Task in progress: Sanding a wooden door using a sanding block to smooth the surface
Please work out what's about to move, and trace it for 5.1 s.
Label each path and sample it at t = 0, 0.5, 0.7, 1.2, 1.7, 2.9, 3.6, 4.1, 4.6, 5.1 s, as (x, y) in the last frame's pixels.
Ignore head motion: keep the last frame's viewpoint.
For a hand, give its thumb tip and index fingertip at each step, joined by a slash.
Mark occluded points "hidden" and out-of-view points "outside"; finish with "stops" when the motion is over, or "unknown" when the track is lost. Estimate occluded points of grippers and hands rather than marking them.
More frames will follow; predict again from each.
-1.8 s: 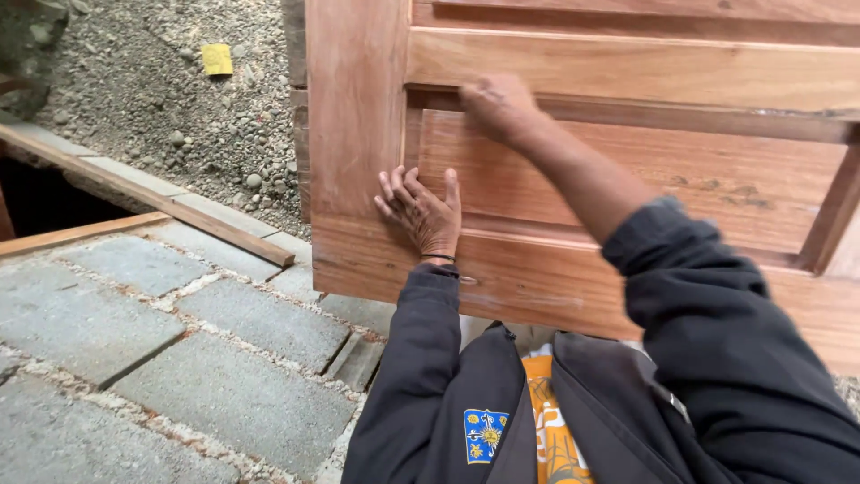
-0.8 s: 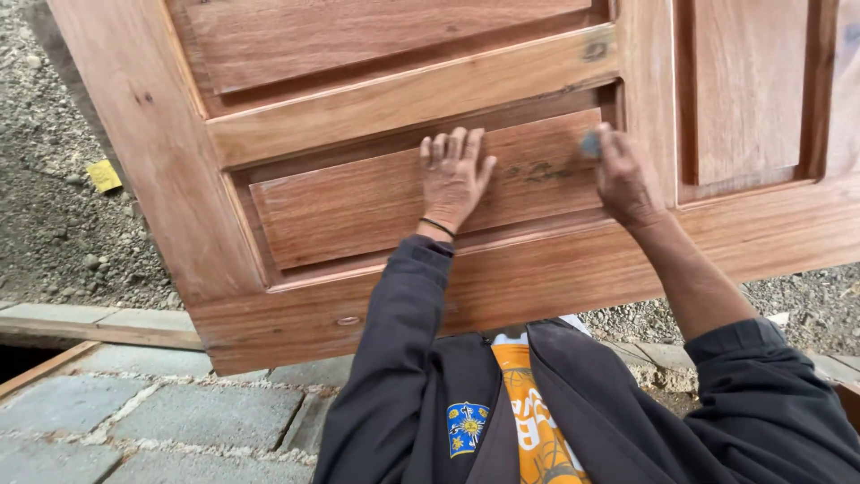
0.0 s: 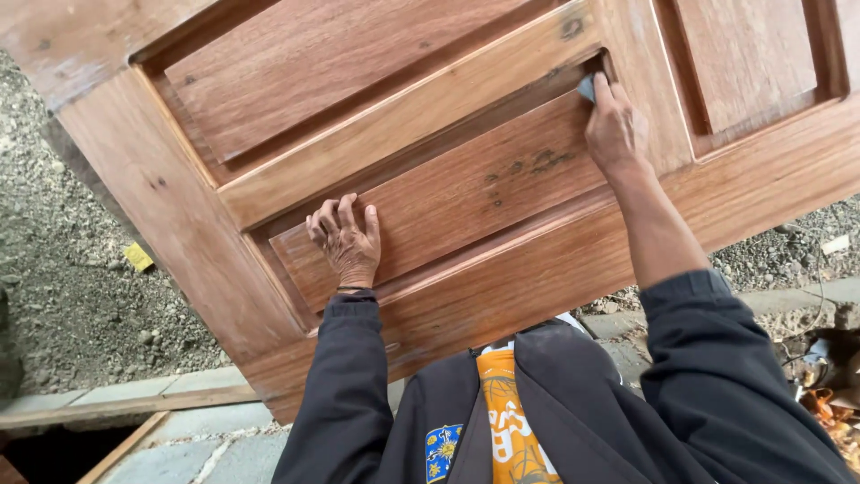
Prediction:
folded dark grey sandpaper: (589, 87) (577, 80) (500, 114) (286, 306) (267, 264) (251, 243) (280, 299) (307, 334) (288, 309) (294, 306)
left hand: (369, 206)/(353, 199) (319, 228)/(304, 224) (300, 260)/(265, 250) (272, 340)/(268, 328) (245, 336)/(208, 328) stops
right hand: (601, 99)/(599, 72) (598, 95)/(591, 88) (516, 130)/(503, 104) (307, 319)/(285, 298) (280, 279)/(271, 255) (264, 252)/(256, 232) (294, 310)/(277, 289) (316, 350)/(321, 336) (300, 323)/(295, 299) (306, 321)/(302, 297)

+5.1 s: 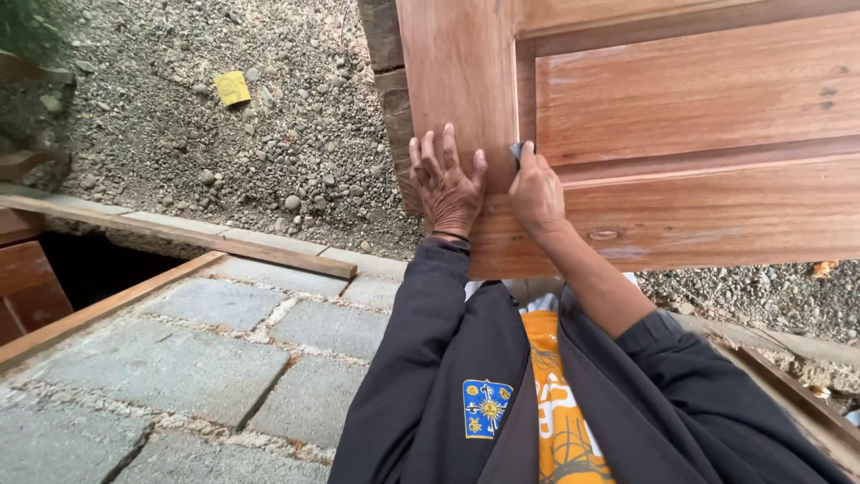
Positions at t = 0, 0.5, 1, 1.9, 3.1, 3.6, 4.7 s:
folded dark grey sandpaper: (516, 151) (548, 176) (562, 131) (572, 163) (597, 133) (666, 113) (561, 85)
left hand: (481, 155)/(448, 128) (480, 152)/(447, 125) (480, 153)/(448, 126) (515, 198)/(476, 186) (523, 194)/(478, 198) stops
right hand: (524, 171)/(529, 143) (542, 178)/(533, 173) (580, 138)/(562, 130) (560, 190)/(533, 179) (582, 164)/(557, 149) (638, 151)/(624, 126) (548, 119)/(521, 100)

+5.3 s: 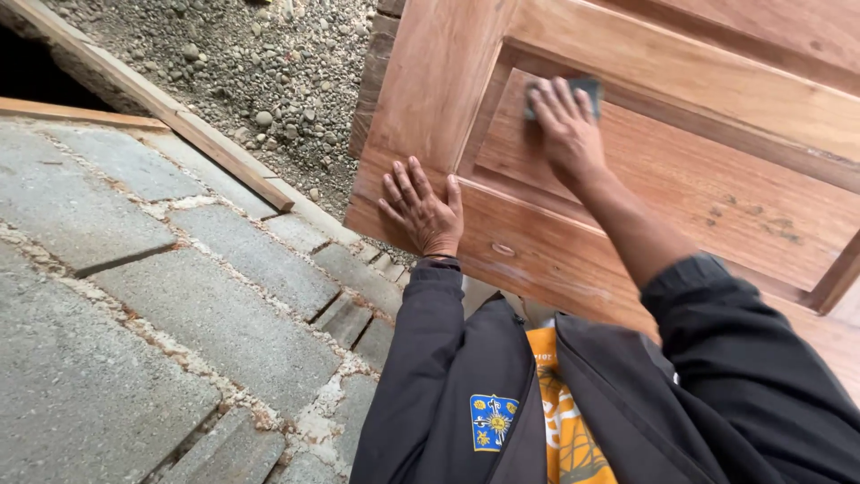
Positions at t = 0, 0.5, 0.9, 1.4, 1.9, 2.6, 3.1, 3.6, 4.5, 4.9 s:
folded dark grey sandpaper: (564, 98) (627, 125) (537, 89) (627, 139) (567, 131) (529, 139) (553, 157) (559, 179) (537, 164) (766, 262)
left hand: (452, 177)/(410, 159) (455, 179)/(414, 159) (454, 178)/(415, 157) (457, 179)/(416, 158) (453, 177)/(412, 157) (452, 178)/(410, 158) (451, 178)/(409, 159) (453, 178)/(411, 158) (458, 175)/(421, 155) (466, 179)/(432, 158)
right hand: (553, 128)/(533, 95) (594, 143)/(596, 113) (518, 122)/(504, 77) (607, 157)/(593, 121) (543, 169)/(531, 127) (518, 171)/(493, 138) (530, 193)/(516, 160) (544, 207)/(523, 185) (511, 197)/(496, 166) (737, 279)/(731, 242)

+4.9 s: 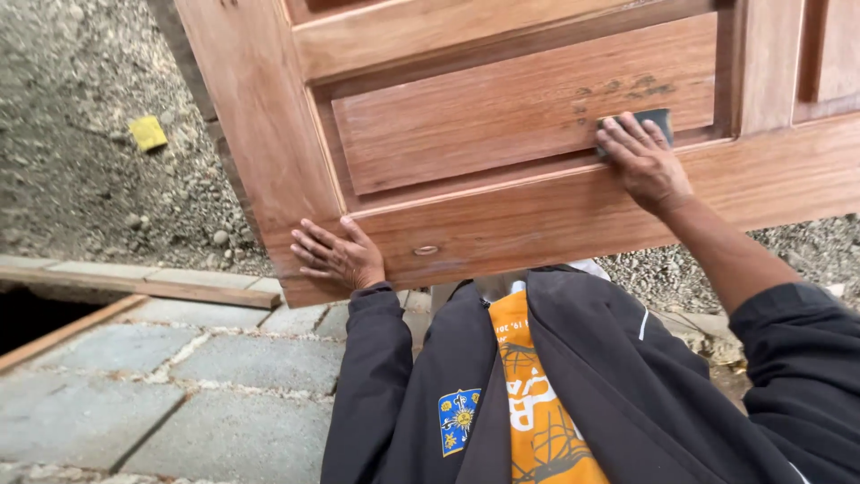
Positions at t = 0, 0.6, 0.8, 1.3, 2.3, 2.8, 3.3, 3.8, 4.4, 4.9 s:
folded dark grey sandpaper: (637, 132) (598, 127) (581, 134) (649, 110) (487, 113) (456, 96) (518, 89) (613, 67) (617, 83) (625, 90)
left hand: (345, 220)/(303, 222) (330, 150)/(266, 146) (329, 149)/(268, 144) (325, 148)/(262, 143) (328, 148)/(266, 144) (329, 149)/(266, 144) (331, 144)/(267, 139) stops
right hand: (627, 160)/(596, 134) (582, 154)/(558, 123) (556, 156)/(541, 117) (628, 116)/(625, 84) (468, 139)/(447, 102) (438, 118)/(421, 83) (498, 118)/(487, 71) (583, 72)/(591, 35) (587, 85)/(601, 50) (601, 95)/(606, 58)

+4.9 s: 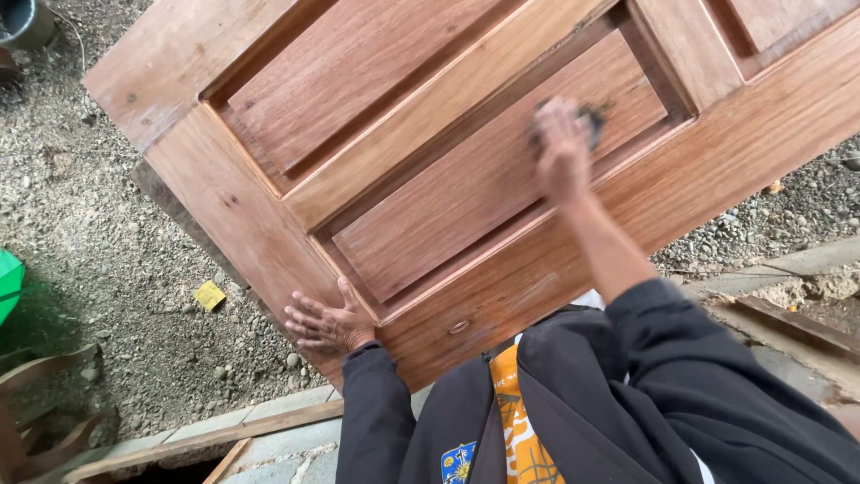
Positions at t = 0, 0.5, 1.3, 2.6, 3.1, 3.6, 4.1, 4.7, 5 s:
folded dark grey sandpaper: (571, 126) (568, 143) (560, 191) (642, 136) (528, 164) (409, 218) (497, 150) (659, 94) (670, 104)
left hand: (343, 278)/(293, 294) (343, 278)/(293, 294) (343, 278)/(293, 295) (345, 278)/(296, 295) (343, 277)/(293, 296) (341, 280)/(291, 297) (342, 279)/(292, 295) (575, 123)/(558, 75) (602, 98)/(582, 48)
right hand: (552, 138)/(541, 109) (551, 157)/(541, 127) (548, 210)/(536, 170) (606, 157)/(596, 128) (516, 182)/(498, 155) (404, 244)/(378, 228) (484, 168)/(475, 139) (671, 117)/(663, 92) (679, 117)/(679, 90)

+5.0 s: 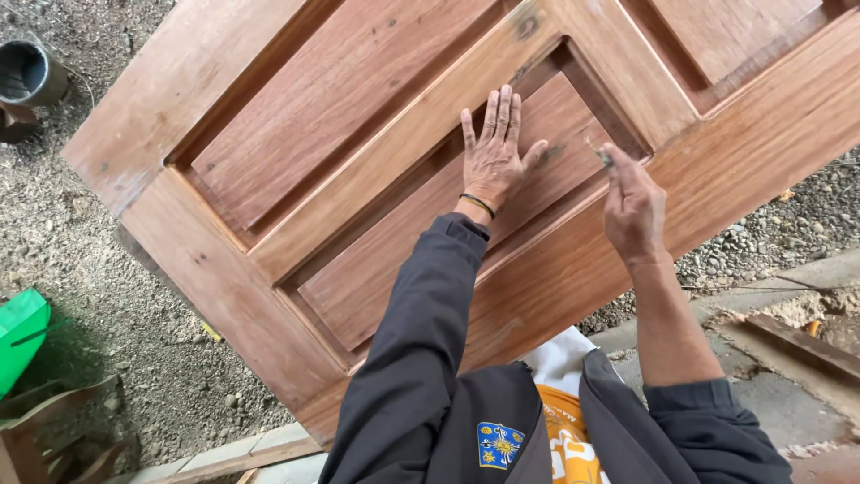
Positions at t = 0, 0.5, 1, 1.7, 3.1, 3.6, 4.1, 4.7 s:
folded dark grey sandpaper: (601, 155) (543, 105) (535, 92) (528, 90) (460, 165) (442, 190) (696, 178) (653, 193)
left hand: (544, 143)/(516, 97) (458, 216)/(427, 179) (410, 250)/(373, 223) (408, 250)/(369, 223) (408, 253)/(370, 224) (409, 250)/(371, 224) (409, 247)/(371, 222) (470, 321)/(455, 299)
right hand: (611, 167)/(607, 142) (540, 78)/(550, 78) (543, 59)/(550, 66) (541, 56)/(549, 60) (455, 135)/(462, 135) (431, 164)/(442, 166) (691, 139)/(697, 145) (603, 212)/(597, 204)

